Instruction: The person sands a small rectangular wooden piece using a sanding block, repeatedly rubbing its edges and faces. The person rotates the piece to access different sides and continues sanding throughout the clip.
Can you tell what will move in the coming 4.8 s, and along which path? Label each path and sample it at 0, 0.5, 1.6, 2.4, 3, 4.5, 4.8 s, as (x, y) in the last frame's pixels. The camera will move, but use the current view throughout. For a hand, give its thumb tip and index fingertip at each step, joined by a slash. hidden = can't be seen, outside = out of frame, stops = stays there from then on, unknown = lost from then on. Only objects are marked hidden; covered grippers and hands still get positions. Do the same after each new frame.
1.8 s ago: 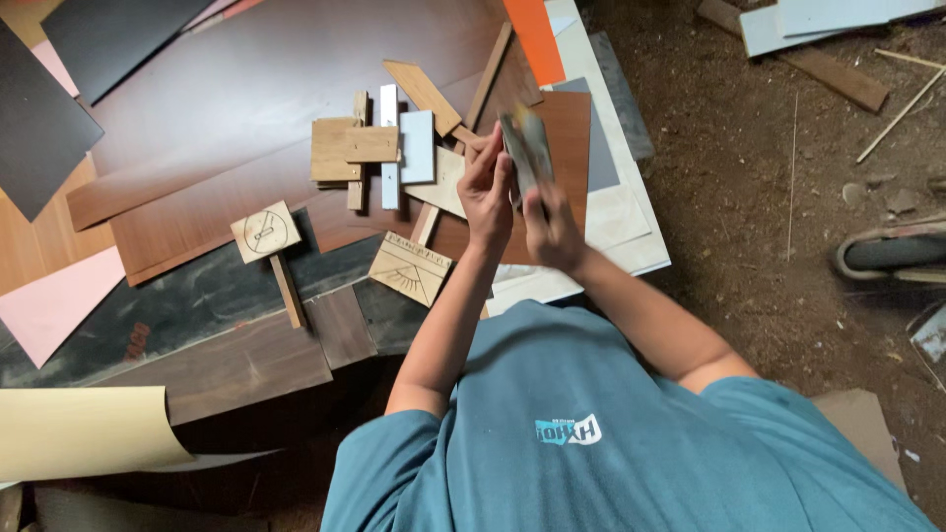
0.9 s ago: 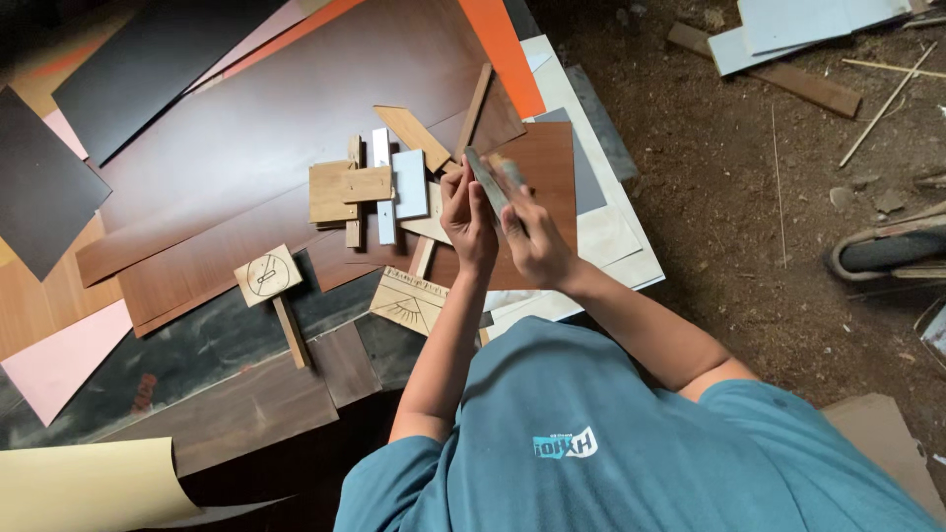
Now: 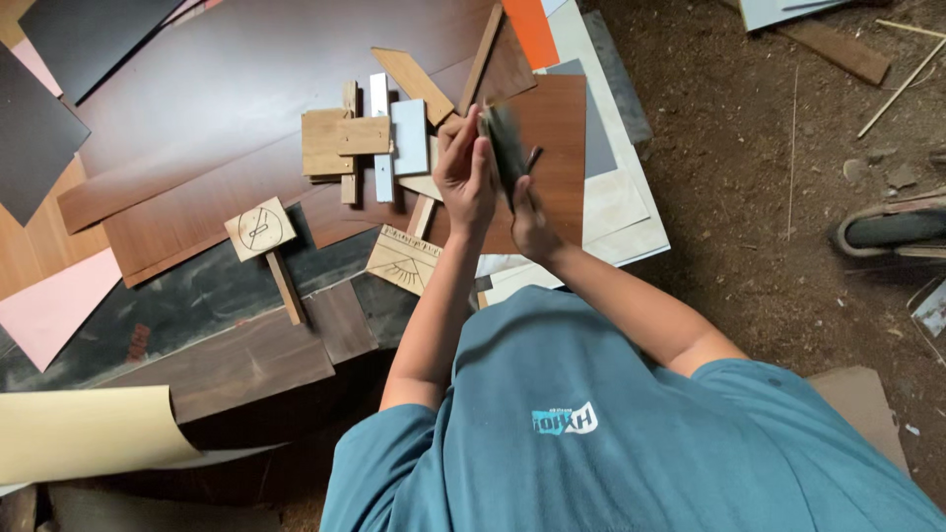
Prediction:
folded gray sandpaper: (504, 145) (511, 141) (512, 128) (524, 132) (521, 142) (525, 117) (524, 120)
left hand: (483, 136)/(474, 106) (488, 146)/(481, 115) (495, 151)/(485, 122) (513, 162)/(502, 132) (502, 154)/(492, 125) (483, 122)/(497, 109) (488, 123)/(503, 113)
right hand: (522, 174)/(495, 151) (522, 181)/(495, 157) (529, 173)/(498, 153) (537, 193)/(513, 162) (532, 197)/(510, 166) (542, 157)/(513, 147) (539, 159)/(508, 153)

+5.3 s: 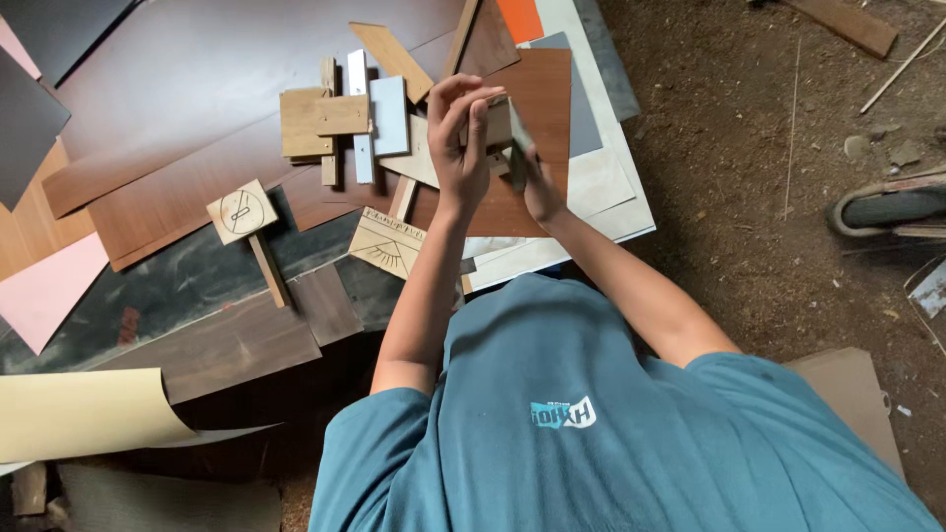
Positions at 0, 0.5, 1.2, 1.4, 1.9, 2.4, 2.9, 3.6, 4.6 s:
folded gray sandpaper: (522, 142) (528, 129) (508, 156) (517, 123) (534, 125) (530, 131) (528, 135) (520, 155) (532, 120)
small rectangular wooden piece with drawn lines: (497, 127) (499, 138) (488, 146) (492, 129) (507, 147) (521, 164) (518, 169) (518, 153) (517, 160)
left hand: (485, 104)/(500, 92) (488, 113)/(499, 102) (486, 156)/(485, 84) (488, 141)/(486, 83) (502, 153)/(502, 122) (524, 183)/(513, 148) (524, 199)/(512, 155) (480, 189)/(486, 143) (480, 198)/(496, 152)
right hand: (533, 151)/(504, 140) (536, 153)/(507, 137) (524, 181)/(506, 165) (522, 176)/(496, 167) (533, 180)/(507, 130) (540, 168)/(509, 141) (541, 171)/(510, 158) (526, 168)/(501, 166) (545, 161)/(522, 148)

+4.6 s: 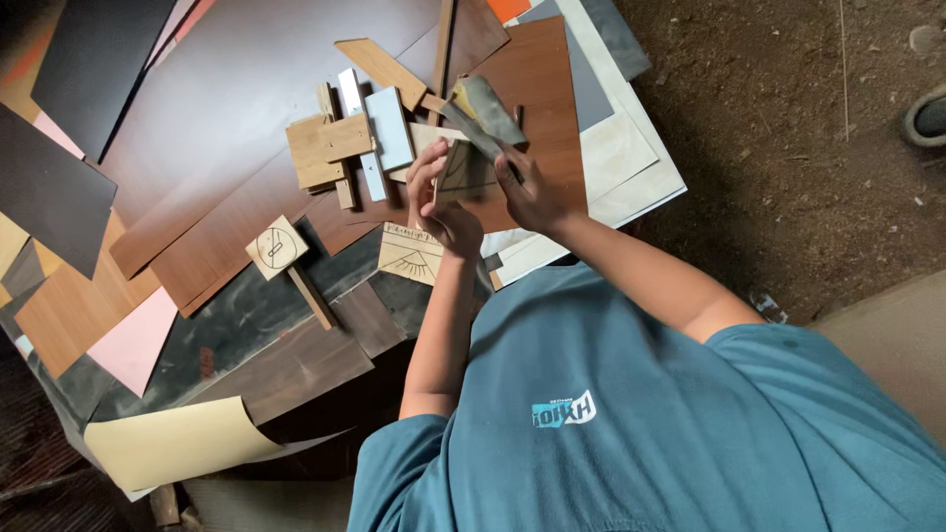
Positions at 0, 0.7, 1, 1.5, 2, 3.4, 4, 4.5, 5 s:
folded gray sandpaper: (485, 121) (466, 128) (465, 129) (491, 113) (481, 126) (494, 135) (497, 154) (509, 136) (507, 143)
left hand: (430, 218)/(443, 167) (431, 217)/(451, 171) (433, 216)/(455, 169) (439, 213)/(459, 167) (442, 207)/(461, 159) (404, 190)/(438, 150) (401, 186)/(433, 167) (458, 167)/(451, 158) (427, 153)/(433, 136)
right hand: (503, 161)/(485, 149) (498, 154)/(487, 161) (499, 176)/(483, 151) (538, 141)/(523, 110) (484, 198)/(481, 142) (500, 168)/(490, 145) (500, 215)/(494, 182) (501, 186)/(495, 154) (506, 182)/(497, 158)

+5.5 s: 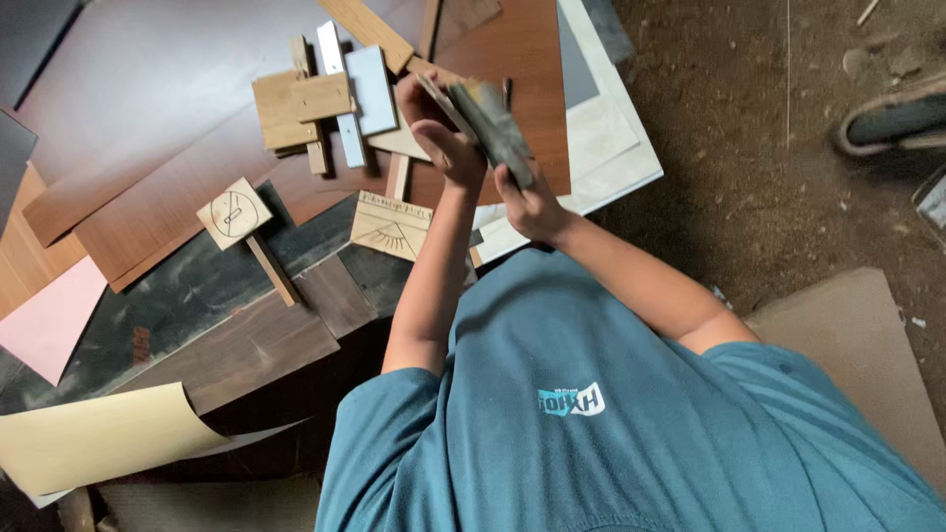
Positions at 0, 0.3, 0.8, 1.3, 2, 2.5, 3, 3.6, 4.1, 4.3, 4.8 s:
folded gray sandpaper: (492, 129) (485, 130) (488, 127) (461, 100) (441, 81) (441, 67) (460, 92) (475, 83) (469, 103) (483, 115) (467, 96)
small rectangular wooden piece with drawn lines: (446, 109) (444, 118) (448, 96) (431, 91) (408, 83) (420, 100) (421, 100) (430, 84) (418, 94) (432, 97) (434, 118)
left hand: (421, 137)/(435, 85) (441, 142)/(433, 85) (446, 100)/(438, 58) (432, 107)/(419, 74) (399, 92)/(388, 57) (387, 108)/(391, 73) (405, 95)/(399, 81) (423, 94)/(411, 72) (414, 110)/(393, 80) (417, 110)/(404, 78) (449, 109)/(407, 102)
right hand: (500, 174)/(498, 183) (498, 171)/(492, 176) (494, 160)/(484, 155) (481, 144)/(456, 124) (463, 135)/(444, 131) (456, 90)/(442, 92) (467, 102)/(446, 105) (487, 121)/(469, 121) (486, 129)/(466, 122) (486, 122)/(466, 110) (491, 127)/(469, 126)

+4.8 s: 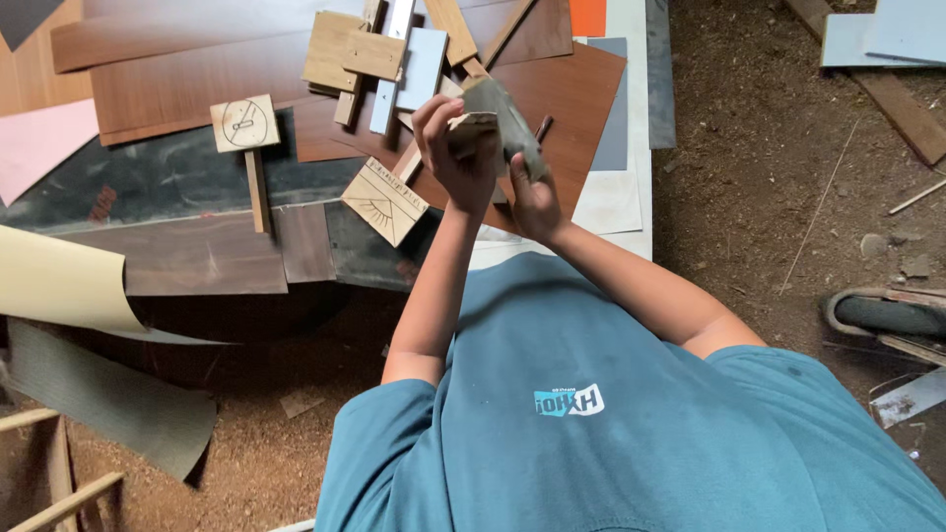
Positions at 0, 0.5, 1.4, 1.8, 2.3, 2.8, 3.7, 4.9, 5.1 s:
folded gray sandpaper: (507, 126) (494, 158) (490, 133) (505, 126) (515, 92) (506, 104) (502, 105) (570, 107) (531, 116)
small rectangular wooden piece with drawn lines: (473, 134) (457, 134) (464, 136) (477, 137) (481, 118) (472, 114) (481, 111) (488, 125) (500, 117)
left hand: (489, 133)/(454, 109) (450, 151)/(441, 94) (465, 133)/(450, 99) (484, 131)/(461, 111) (476, 132)/(463, 128) (472, 138)/(463, 123) (489, 129)/(487, 81) (493, 133)/(487, 90) (493, 146)/(499, 95)
right hand: (516, 162)/(496, 152) (497, 177)/(486, 198) (499, 159)/(490, 167) (511, 153)/(500, 154) (498, 148)/(495, 142) (482, 147)/(480, 122) (491, 131)/(496, 117) (539, 148)/(527, 155) (511, 150)/(498, 157)

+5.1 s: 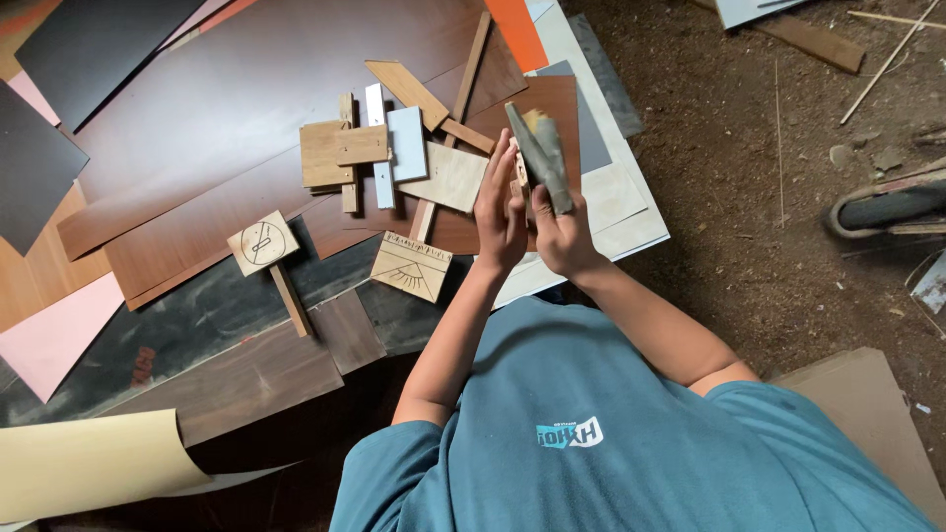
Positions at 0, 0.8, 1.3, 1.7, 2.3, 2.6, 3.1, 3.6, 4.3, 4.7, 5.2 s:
folded gray sandpaper: (542, 154) (534, 141) (540, 177) (539, 142) (522, 155) (525, 154) (544, 161) (533, 166) (519, 173) stops
small rectangular wooden piece with drawn lines: (519, 166) (515, 175) (517, 187) (525, 179) (502, 169) (503, 169) (506, 177) (498, 183) (507, 192) (499, 193) (499, 195)
left hand: (522, 192)/(512, 147) (527, 190)/(511, 152) (524, 198)/(514, 158) (532, 196)/(518, 155) (510, 194)/(497, 151) (505, 196)/(490, 151) (496, 204)/(488, 155) (462, 217)/(470, 162) (484, 219)/(485, 173) (473, 220)/(475, 173) (467, 219)/(482, 174)
right hand: (536, 190)/(524, 199) (530, 186)/(522, 192) (541, 194)/(525, 194) (546, 183)/(526, 191) (526, 187)/(507, 179) (524, 207)/(507, 184) (560, 174)/(541, 161) unknown

